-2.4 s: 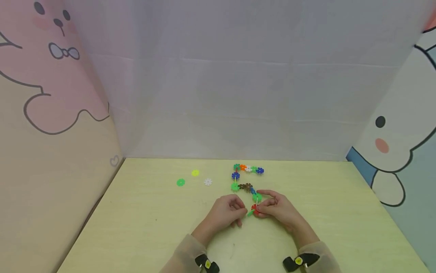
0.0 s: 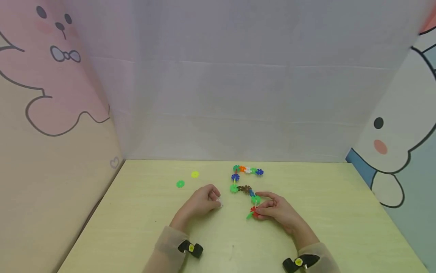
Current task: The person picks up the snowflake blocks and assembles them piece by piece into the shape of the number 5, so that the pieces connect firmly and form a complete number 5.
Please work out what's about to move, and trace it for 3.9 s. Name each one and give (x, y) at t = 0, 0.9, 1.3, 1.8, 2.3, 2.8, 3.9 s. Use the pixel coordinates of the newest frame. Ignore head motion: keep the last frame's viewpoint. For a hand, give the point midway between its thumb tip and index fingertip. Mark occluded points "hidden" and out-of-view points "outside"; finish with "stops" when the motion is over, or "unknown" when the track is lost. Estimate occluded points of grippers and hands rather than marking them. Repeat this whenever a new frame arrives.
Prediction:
multicolored snowflake block chain: (247, 190) (246, 189) (247, 189) (247, 188) (248, 189) (249, 189) (236, 184)
white snowflake block: (220, 202) (243, 221) (245, 221) (245, 219) (245, 218) (246, 218) (236, 213)
left hand: (220, 201) (241, 220) (242, 221) (242, 219) (243, 218) (243, 217) (233, 214)
right hand: (256, 202) (256, 201) (255, 202) (255, 202) (256, 202) (257, 203) (247, 209)

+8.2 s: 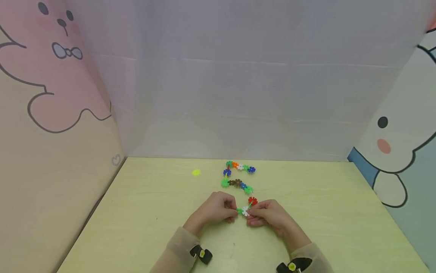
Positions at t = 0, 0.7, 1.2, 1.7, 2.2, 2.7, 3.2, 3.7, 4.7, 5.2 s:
yellow snowflake block: (196, 172) (196, 172) (196, 172) (196, 172) (196, 172) (196, 172) (196, 172) (195, 178) (229, 210) (231, 211)
left hand: (235, 214) (235, 214) (236, 214) (237, 213) (237, 213) (228, 204) (193, 170) (195, 180) (226, 208) (229, 210)

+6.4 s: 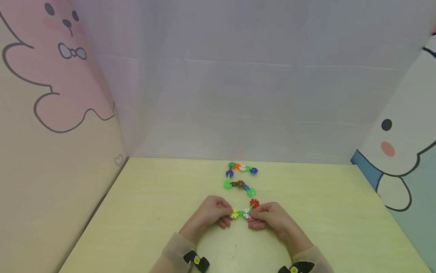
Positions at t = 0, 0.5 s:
left hand: (231, 212) (223, 189)

